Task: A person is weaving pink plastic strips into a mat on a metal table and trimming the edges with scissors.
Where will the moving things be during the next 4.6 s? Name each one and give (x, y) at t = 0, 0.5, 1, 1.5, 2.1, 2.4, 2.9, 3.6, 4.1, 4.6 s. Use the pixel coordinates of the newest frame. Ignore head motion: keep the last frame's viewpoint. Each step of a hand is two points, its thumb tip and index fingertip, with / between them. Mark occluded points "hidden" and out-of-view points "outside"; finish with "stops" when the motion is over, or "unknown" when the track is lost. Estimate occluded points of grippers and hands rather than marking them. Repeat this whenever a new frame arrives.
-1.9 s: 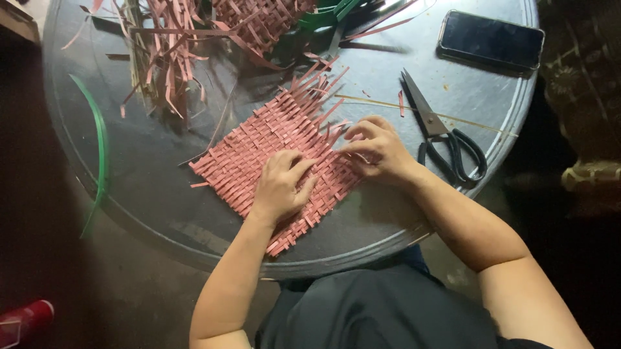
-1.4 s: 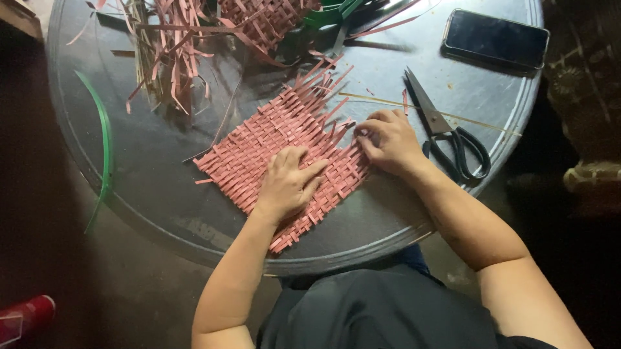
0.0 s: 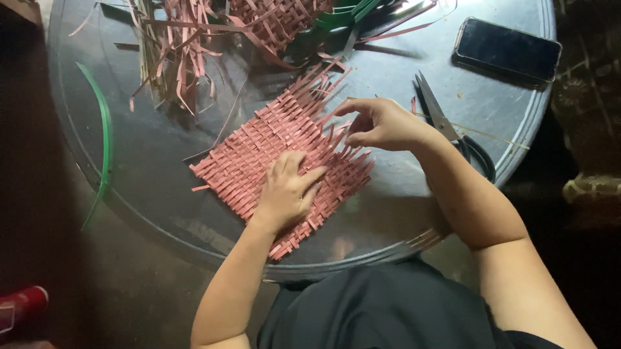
left hand: (319, 184)/(322, 171) (310, 178)/(315, 172) (303, 175)/(310, 169) (306, 175)/(309, 168) (302, 174)/(309, 167) (302, 179)/(312, 177) (314, 186)/(317, 180) (318, 185)/(314, 183) (318, 185)/(312, 183) (317, 185)/(309, 185)
right hand: (349, 144)/(334, 120) (337, 164)/(331, 159) (324, 174)/(322, 169) (323, 160)/(325, 162) (336, 178)/(340, 177) (341, 153)/(341, 157) (328, 167)/(334, 166) stops

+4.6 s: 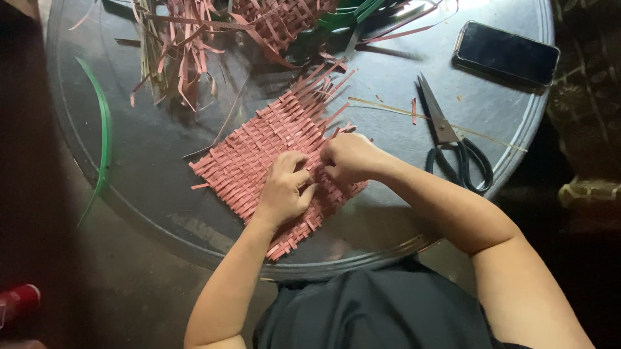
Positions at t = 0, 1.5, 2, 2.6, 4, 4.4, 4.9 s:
pink woven mat: (279, 169) (264, 164) (269, 142) (258, 138) (256, 139) (256, 143) (258, 146)
left hand: (315, 185)/(307, 185) (281, 194)/(298, 174) (295, 178)/(295, 168) (307, 180)/(301, 166) (319, 184)/(295, 165) (319, 188)/(298, 171) (322, 187)/(309, 167)

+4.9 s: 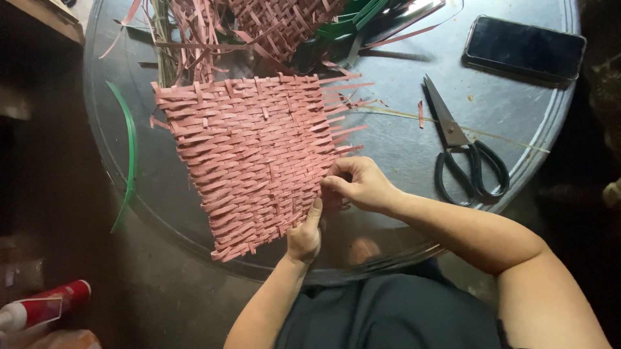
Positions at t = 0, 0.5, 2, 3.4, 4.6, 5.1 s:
left hand: (320, 198)/(307, 179) (318, 191)/(318, 187) (324, 200)/(322, 183) (308, 196)/(295, 176) (317, 213)/(314, 200) (318, 190)/(323, 187)
right hand: (324, 180)/(326, 184) (327, 176)/(330, 177) (337, 179)/(331, 179) (334, 161)/(344, 150) (325, 176)/(324, 177) (320, 177)/(326, 180)

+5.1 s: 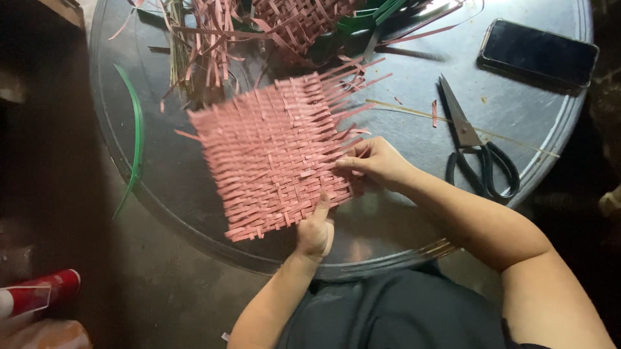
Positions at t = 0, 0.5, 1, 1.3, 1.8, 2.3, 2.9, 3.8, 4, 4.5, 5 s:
pink woven mat: (274, 155) (293, 157) stops
left hand: (327, 183)/(331, 180) (331, 217)/(335, 214) (312, 176)/(314, 179) (313, 175)/(312, 180) (319, 177)/(312, 184) (315, 179)/(311, 185) (306, 172)/(307, 169) (316, 179)/(313, 175) (319, 180)/(313, 179) (316, 181)/(307, 183) (314, 182)/(306, 182)
right hand: (331, 170)/(337, 173) (353, 156)/(355, 163) (350, 153)/(353, 158) (345, 154)/(348, 156) (349, 157)/(349, 158) (344, 164)/(353, 162) (346, 162)/(357, 162) (360, 150)/(359, 148) (356, 155)/(356, 152) (350, 156)/(352, 155) (348, 157)/(358, 151)

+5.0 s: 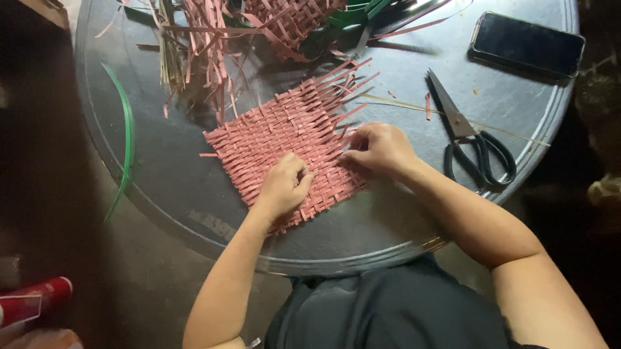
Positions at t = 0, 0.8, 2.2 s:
pink woven mat: (285, 153) (286, 156) (268, 139)
left hand: (311, 179)/(303, 180) (297, 175)/(297, 173) (291, 195)/(274, 179)
right hand: (344, 154)/(353, 147) (324, 170)/(321, 167) (327, 174)/(321, 172)

